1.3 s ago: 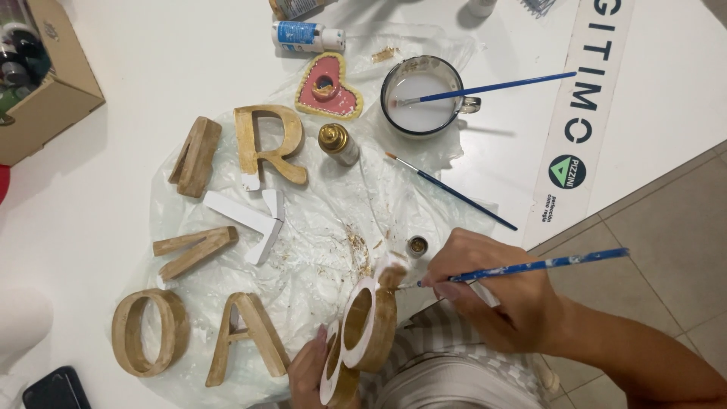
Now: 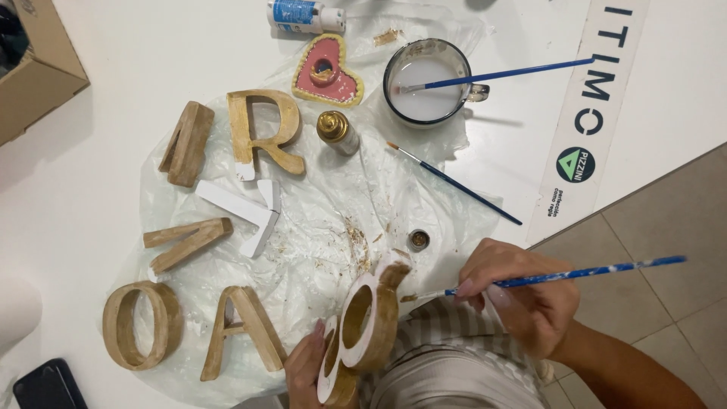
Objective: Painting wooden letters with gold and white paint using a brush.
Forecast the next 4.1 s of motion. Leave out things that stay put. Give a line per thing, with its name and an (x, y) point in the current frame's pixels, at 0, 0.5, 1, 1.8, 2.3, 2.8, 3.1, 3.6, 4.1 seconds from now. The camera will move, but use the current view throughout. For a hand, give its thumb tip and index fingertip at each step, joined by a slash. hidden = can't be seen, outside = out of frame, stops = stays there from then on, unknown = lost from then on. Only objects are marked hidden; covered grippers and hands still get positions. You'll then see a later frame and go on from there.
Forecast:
paint-stained blue paintbrush: (544, 278) (540, 279) (538, 278) (521, 241) (508, 236) (500, 237) (495, 245) (496, 254) (489, 256)
left hand: (341, 352)/(319, 326) (353, 364)/(317, 320) (352, 358)/(320, 322) (351, 359)/(316, 322) (353, 358)/(317, 324) (353, 358)/(319, 323) (351, 356)/(319, 326) (351, 366)/(320, 330) (348, 365)/(320, 325)
right hand: (490, 276)/(460, 286) (475, 275)/(450, 278) (478, 278)/(453, 278) (456, 260)/(436, 264) (448, 257)/(427, 268) (435, 259)/(418, 267) (428, 265)/(411, 269) (425, 271)/(410, 275) (418, 271)/(409, 275)

